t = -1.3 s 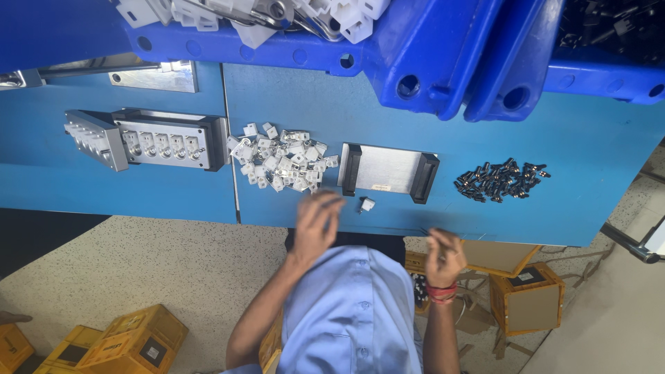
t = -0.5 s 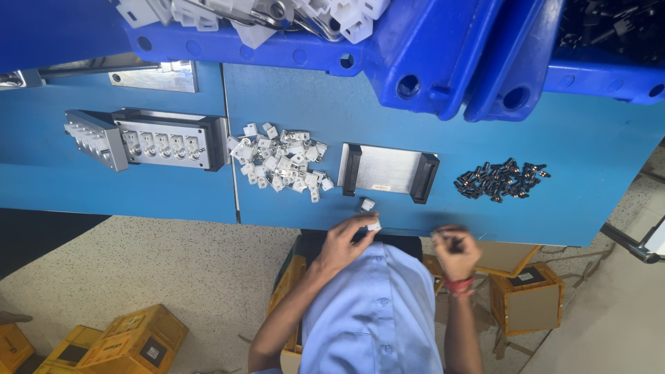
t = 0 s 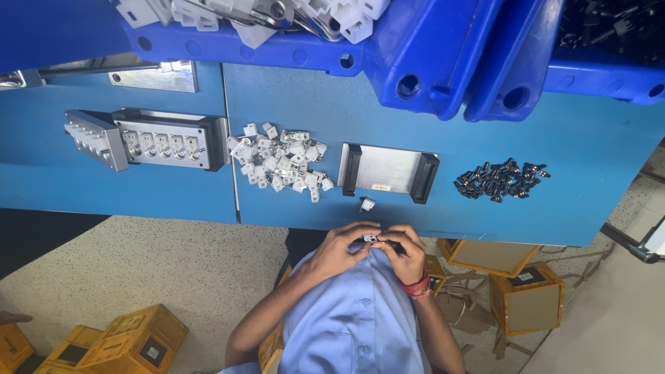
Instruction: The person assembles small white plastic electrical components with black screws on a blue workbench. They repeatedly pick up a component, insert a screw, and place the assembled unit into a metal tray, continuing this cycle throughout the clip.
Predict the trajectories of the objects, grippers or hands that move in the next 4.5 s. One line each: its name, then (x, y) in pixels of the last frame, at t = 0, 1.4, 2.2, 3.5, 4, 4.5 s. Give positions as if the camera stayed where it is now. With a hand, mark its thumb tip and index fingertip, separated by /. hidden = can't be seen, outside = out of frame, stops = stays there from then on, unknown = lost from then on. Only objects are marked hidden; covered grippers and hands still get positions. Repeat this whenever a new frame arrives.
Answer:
white plastic component: (370, 238) hidden (363, 207) stops
white plastic component: (326, 184) (326, 184) (340, 209) (351, 211) (355, 200) (355, 200)
small black screwdriver: (396, 246) (460, 217) (407, 251) hidden (455, 204) (449, 221)
left hand: (370, 244)/(378, 229) (351, 217)/(359, 201) (347, 221)/(334, 209) (348, 220)/(355, 203) (319, 211)/(317, 196) (327, 209)/(318, 202)
right hand: (376, 243)/(382, 234) (452, 211)/(452, 204) (388, 243)/(389, 234) (426, 233)/(422, 230) (442, 198)/(455, 192) (431, 207)/(438, 205)

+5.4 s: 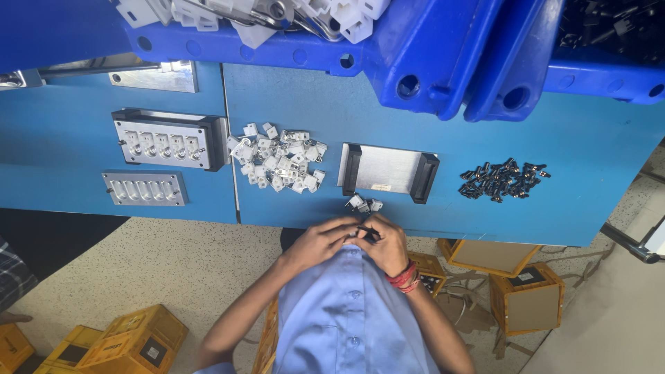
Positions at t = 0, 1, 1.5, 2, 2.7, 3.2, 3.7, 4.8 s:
metal tray with five slots: (144, 189) (144, 189) (144, 189) (194, 203) (393, 179) stops
white plastic component: (375, 206) (375, 206) (375, 206) (375, 206) (375, 206) (375, 206) (385, 217) (378, 179)
white plastic component: (364, 208) (364, 208) (364, 208) (364, 208) (364, 208) (364, 208) (364, 208) (380, 218)
white plastic component: (355, 201) (355, 201) (355, 201) (355, 201) hidden hidden (369, 172) (364, 178)
white plastic component: hidden (359, 245) (347, 250) (392, 241) (426, 206) (418, 183) stops
small black screwdriver: (371, 234) (382, 261) (359, 256) (402, 254) (441, 218) (423, 218) (397, 229) hidden
left hand: (347, 242)/(359, 227) (368, 249)/(371, 232) (313, 274)/(305, 229) (218, 213)/(176, 178) (394, 213)/(381, 180) (342, 215)/(361, 198) (367, 191)/(373, 177) (355, 228)/(354, 207)
right hand: (348, 240)/(364, 234) (387, 279)/(382, 271) (334, 262)/(343, 238) (380, 247)/(392, 233) (411, 214)/(428, 195) (407, 207)/(418, 200) (383, 224)/(390, 209) (373, 228)/(382, 211)

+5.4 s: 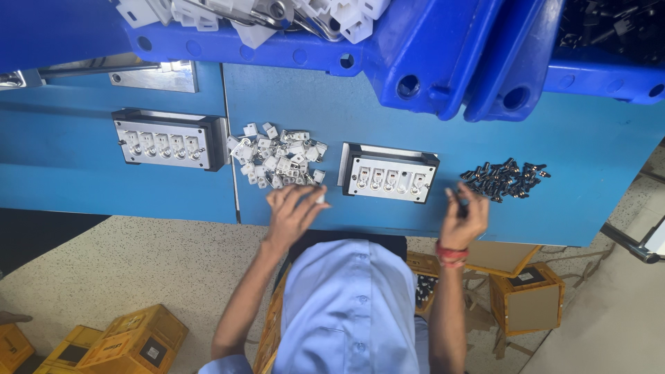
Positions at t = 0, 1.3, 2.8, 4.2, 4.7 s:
metal tray with five slots: (391, 180) (391, 180) (204, 183) (99, 149) (99, 149)
white plastic component: (320, 197) (360, 229) hidden hidden hidden
small black screwdriver: (460, 205) (391, 284) (433, 245) (411, 230) (452, 224)
left hand: (329, 207)/(324, 188) (362, 236)/(371, 218) (193, 195)/(195, 179) (273, 149)/(251, 125) (360, 160)/(342, 142)
right hand: (451, 189)/(460, 183) (371, 266)/(371, 262) (417, 228)/(425, 217) (399, 232)/(404, 215) (438, 229)/(440, 210)

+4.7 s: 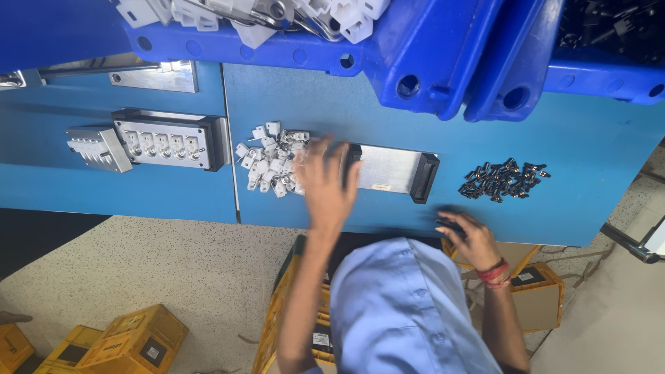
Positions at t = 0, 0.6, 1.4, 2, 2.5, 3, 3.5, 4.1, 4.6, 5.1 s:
small black screwdriver: (453, 225) (470, 211) (433, 147) hidden hidden hidden hidden hidden (393, 250) (485, 163)
small copper part: hidden (448, 130) (381, 191) (334, 235) (369, 248) (400, 240) (383, 238) (357, 239) (362, 233) (382, 229)
left hand: (361, 161)/(343, 143) (460, 150)/(428, 127) (302, 223)/(307, 232) (327, 232)/(339, 220) (365, 246)/(373, 242) (397, 242)/(403, 243) (382, 242)/(386, 236) (355, 236)/(356, 235) (350, 234)/(359, 224) (378, 228)/(383, 221)
right hand: (439, 230)/(441, 212) (457, 214)/(458, 196) (415, 149)/(433, 140) (341, 233)/(350, 220) (367, 259)/(374, 242) (405, 253)/(407, 239) (392, 247)/(385, 232) (356, 253)/(362, 240) (377, 239)/(378, 233) (467, 155)/(479, 138)

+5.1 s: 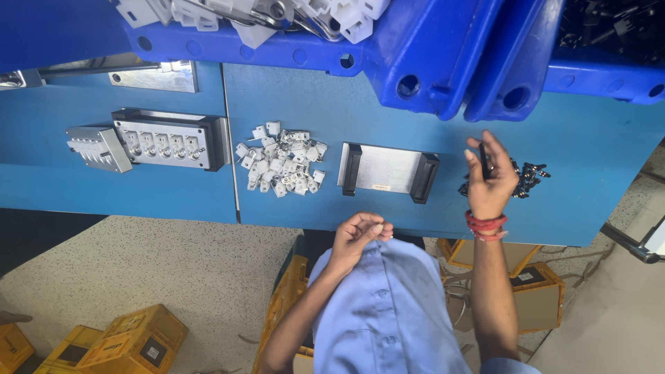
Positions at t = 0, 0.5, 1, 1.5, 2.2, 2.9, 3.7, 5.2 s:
small black screwdriver: (485, 162) hidden hidden hidden (418, 256) (396, 263) (418, 268) (474, 171)
small copper part: (381, 228) (387, 235) (381, 242) (388, 240) (389, 240) (380, 251) (404, 256) hidden
left hand: (378, 227)/(382, 220) (381, 234)/(385, 226) (377, 242)/(384, 232) (379, 244)/(385, 232) (378, 235)/(386, 229) (372, 245)/(377, 221) (399, 258)/(404, 232) (445, 243)/(440, 220)
right hand: (467, 154)/(479, 137) (384, 243)/(391, 233) (379, 247)/(389, 237) (394, 240)/(396, 235) (400, 250)/(408, 243) (381, 258)/(388, 255) (403, 266)/(419, 263) (451, 159)/(463, 160)

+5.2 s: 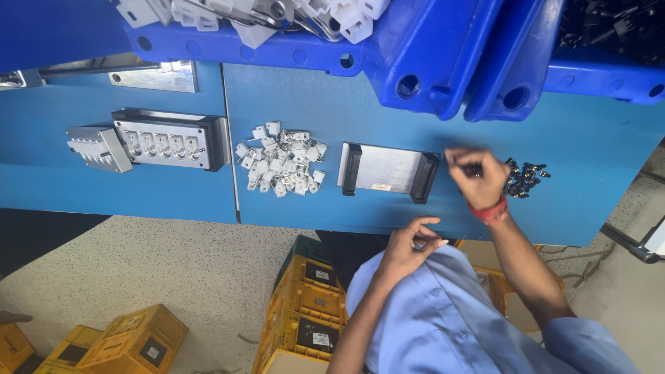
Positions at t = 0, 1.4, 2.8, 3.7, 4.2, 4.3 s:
small black screwdriver: (472, 170) (518, 135) (413, 246) (468, 188) hidden hidden
left hand: (443, 242)/(439, 219) (407, 155)/(416, 134) (397, 231)/(404, 221) (416, 163)/(417, 153) (387, 201)/(389, 194) (386, 202)/(387, 196)
right hand: (450, 159)/(461, 160) (497, 128)/(506, 121) (392, 235)/(400, 232) (457, 173)/(469, 161) (464, 91)/(481, 80) (463, 87)/(477, 79)

